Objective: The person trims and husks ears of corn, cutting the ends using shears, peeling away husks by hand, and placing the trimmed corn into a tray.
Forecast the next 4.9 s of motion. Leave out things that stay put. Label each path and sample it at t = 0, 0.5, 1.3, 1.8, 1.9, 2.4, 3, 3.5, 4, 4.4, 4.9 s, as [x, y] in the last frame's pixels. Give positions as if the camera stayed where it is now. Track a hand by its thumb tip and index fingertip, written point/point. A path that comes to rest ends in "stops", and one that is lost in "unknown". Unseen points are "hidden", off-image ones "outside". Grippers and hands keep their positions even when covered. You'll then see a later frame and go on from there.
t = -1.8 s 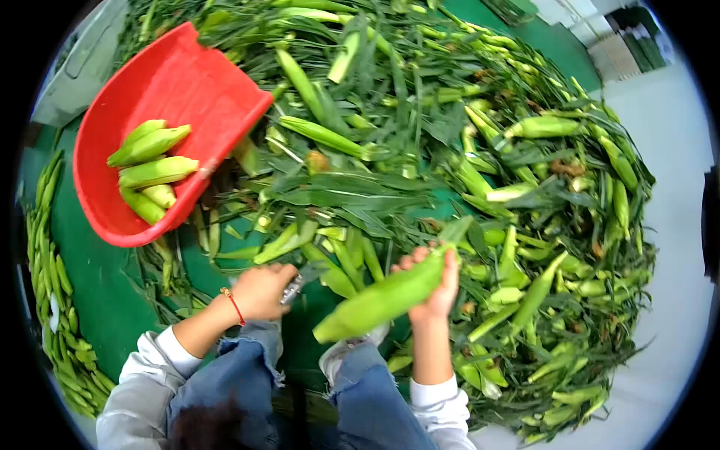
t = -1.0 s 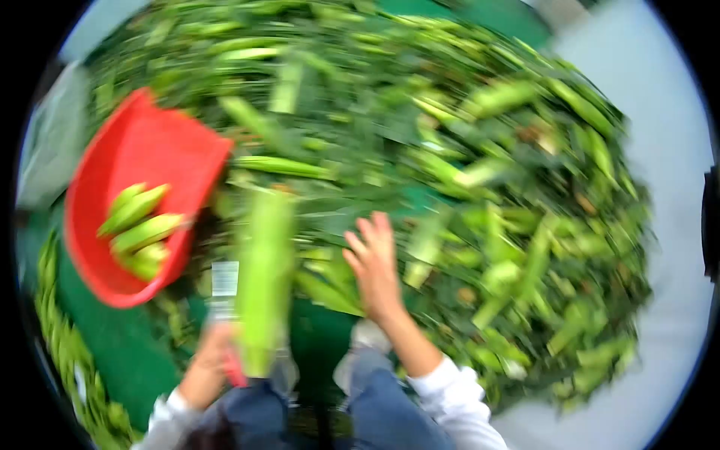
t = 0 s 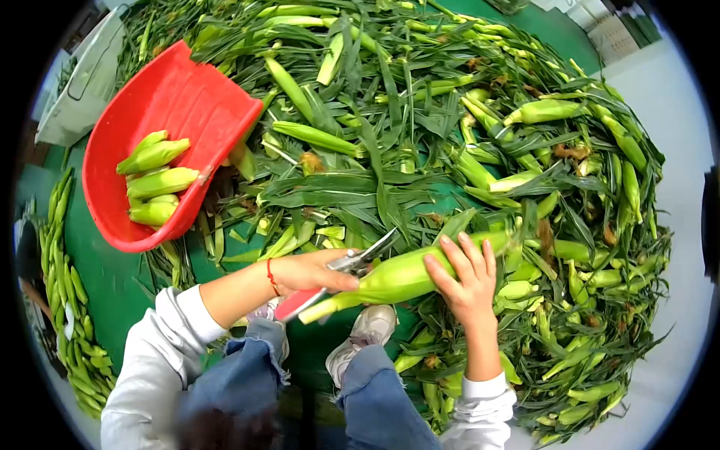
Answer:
red-handled pruning shears: [338, 273] [291, 263] [315, 279] [301, 245] [298, 244] [340, 252] [295, 224] [306, 290] [312, 278] [309, 253] [291, 276]
ear of corn with long stalk: [414, 273] [431, 247] [381, 256] [366, 251] [359, 247] [373, 242] [317, 208] [413, 239] [409, 242] [357, 241] [341, 262]
long green husk piece: hidden hidden hidden hidden hidden hidden [401, 261] [401, 243] stops
left hand: [356, 285]/[368, 273] [310, 274]/[320, 253] [324, 248]/[330, 250] [318, 246]/[306, 224] [319, 254]/[302, 224] [353, 286]/[350, 232] [315, 236]/[320, 202] [315, 298]/[327, 270] [321, 298]/[330, 261] [313, 275]/[332, 216] [290, 296]/[313, 260]
right hand: [443, 270]/[429, 256] [440, 250]/[449, 241] [401, 267]/[416, 251] [390, 255]/[392, 246] [403, 249]/[391, 243] [400, 252]/[399, 238] [418, 241]/[449, 231] [427, 234]/[434, 229] [396, 248]/[424, 231] [356, 282]/[383, 239] [366, 294]/[370, 252]

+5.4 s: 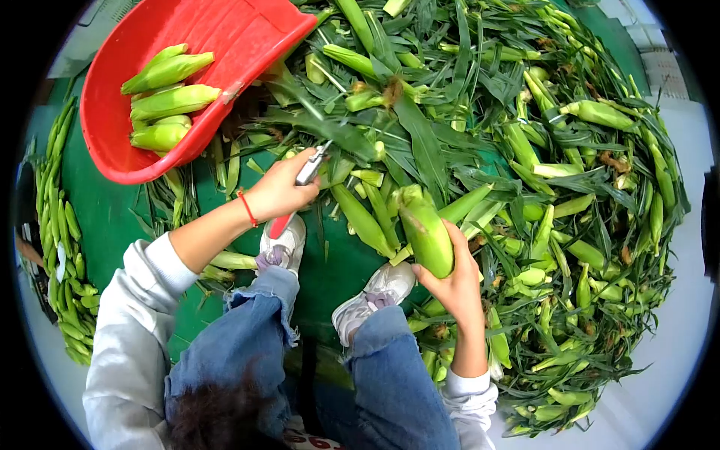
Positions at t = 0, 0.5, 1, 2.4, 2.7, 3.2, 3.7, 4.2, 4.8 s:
red-handled pruning shears: [306, 177] [351, 183] [384, 180] [360, 171] [363, 190] [347, 175] [332, 165] [229, 231] [291, 176]
ear of corn with long stalk: [425, 233] [394, 222] [427, 204] [424, 208] [414, 210] [404, 203] [412, 227] [264, 100] [200, 18]
left hand: [317, 190]/[320, 169] [368, 189]/[379, 166] [405, 194]/[414, 162] [362, 186]/[393, 155] [373, 206]/[395, 165] [338, 185]/[378, 155] [350, 158]/[371, 145] [203, 168]/[247, 159] [284, 184]/[315, 140]
right hand: [418, 270]/[444, 224] [394, 251]/[425, 216] [448, 200]/[449, 210] [483, 225]/[456, 187] [441, 194]/[407, 180] [457, 189]/[412, 166] [429, 194]/[421, 182] [463, 246]/[464, 220] [492, 345]/[506, 329]

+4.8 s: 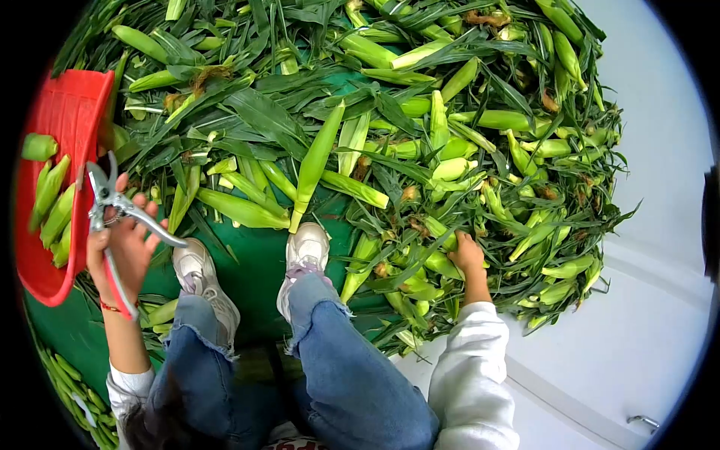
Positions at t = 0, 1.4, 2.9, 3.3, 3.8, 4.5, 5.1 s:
red-handled pruning shears: [116, 219] [210, 233] hidden hidden [144, 235] [226, 228] [169, 218]
pale green ear of corn: [441, 233] [360, 149] hidden hidden hidden hidden hidden
long ear of corn: hidden hidden hidden hidden [421, 254] [273, 198] [327, 142]
left hand: [103, 232]/[127, 177] [206, 209]/[229, 211] unknown
right hand: [451, 256]/[458, 233] [384, 138]/[372, 123] [297, 185]/[292, 144] [387, 257]/[377, 250] [428, 272]/[435, 253] [296, 231]/[267, 202] [361, 136]/[351, 124]

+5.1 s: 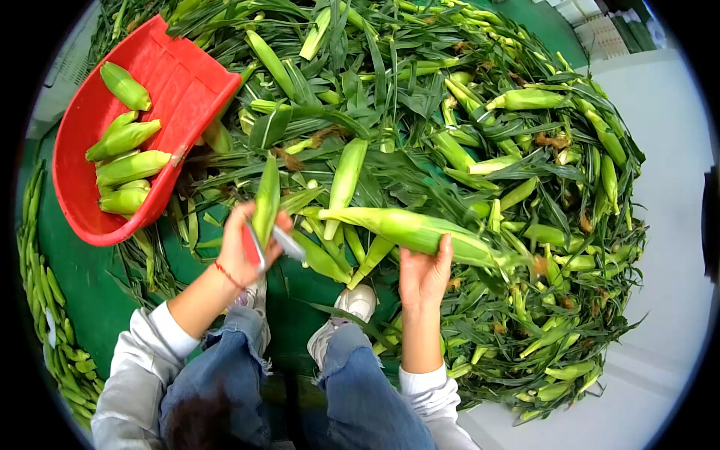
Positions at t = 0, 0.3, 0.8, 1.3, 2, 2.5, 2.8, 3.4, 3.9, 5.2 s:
red-handled pruning shears: [264, 240] [319, 295] [317, 281] [350, 263] [317, 258] [319, 272] [341, 274] [294, 212] [291, 242] [293, 218]
long ear of corn: [422, 233] [422, 245] [403, 248] [413, 245] [396, 270] [391, 247] [378, 248] [363, 251] [348, 239] [338, 243]
green husk piece with stalk: hidden hidden hidden hidden [345, 273] [337, 254] stops
left hand: [252, 205]/[278, 208] [333, 311]/[341, 279] [322, 301]/[328, 273] [357, 301]/[358, 253] [328, 282]/[342, 252] [321, 298]/[327, 245] [324, 282]/[348, 249] [301, 243]/[304, 203] [291, 265]/[307, 230] [307, 224]/[317, 197]
right hand: [450, 237]/[441, 224] [445, 250]/[443, 237] [443, 252]/[426, 240] [414, 254]/[422, 230] [440, 253]/[417, 225] [418, 241]/[392, 225] [401, 240]/[393, 221] [366, 255]/[379, 227] [358, 272]/[361, 235] [324, 269]/[354, 229]

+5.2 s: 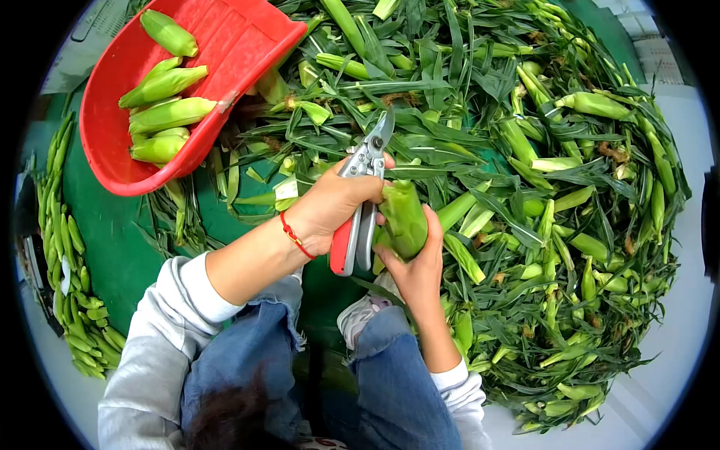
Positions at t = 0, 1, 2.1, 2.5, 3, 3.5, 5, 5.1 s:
red-handled pruning shears: [362, 186] [326, 160] [246, 170] [406, 246] [401, 258] [368, 256] [363, 239] [363, 237]
long ear of corn: [404, 219] [399, 226] [190, 119] stops
plump ear of corn: hidden hidden [465, 319] [520, 276] [465, 237] [486, 242] [420, 246] [424, 247]
left hand: [379, 194]/[391, 165] [354, 181]/[357, 146] [230, 153]/[266, 134] [423, 293]/[425, 234] [406, 284]/[417, 240] [381, 257]/[390, 240] [359, 258]/[381, 213] [353, 256]/[374, 219]
right hand: [381, 246]/[423, 207] [419, 212]/[392, 207] [458, 327]/[473, 318] [561, 281]/[539, 251] [485, 235]/[473, 216] [522, 244]/[506, 222] [419, 273]/[439, 233] [425, 277]/[441, 234]

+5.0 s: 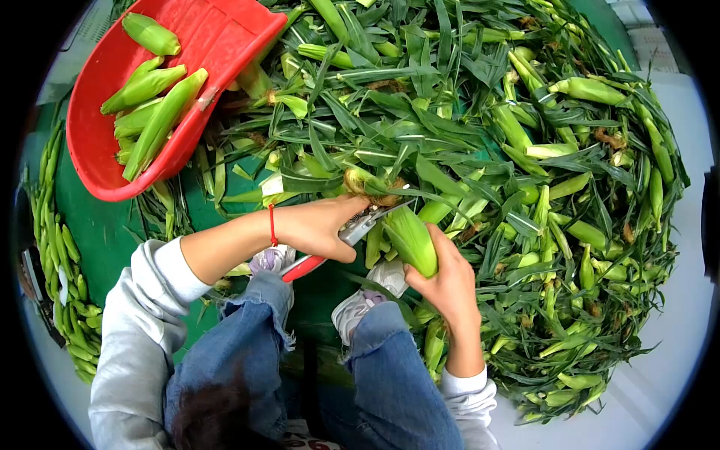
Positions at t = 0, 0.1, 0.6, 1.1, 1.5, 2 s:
red-handled pruning shears: [351, 234] [351, 232] [348, 241] [152, 141] [292, 193] [401, 254]
plump ear of corn: [411, 240] [415, 240] [414, 217] [226, 98] [145, 57] [145, 57]
leafy ear of corn: hidden hidden hidden [461, 334] [477, 306] [477, 240]
left hand: [346, 254]/[369, 206] [341, 252]/[361, 212] [369, 280]/[362, 221] [141, 129]/[163, 108] [306, 190]/[318, 157] [426, 287]/[432, 245]
right hand: [410, 267]/[430, 225] [417, 271]/[433, 226] [478, 240]/[428, 197] [453, 355]/[462, 347] [465, 322]/[487, 317] [537, 241]/[508, 194]

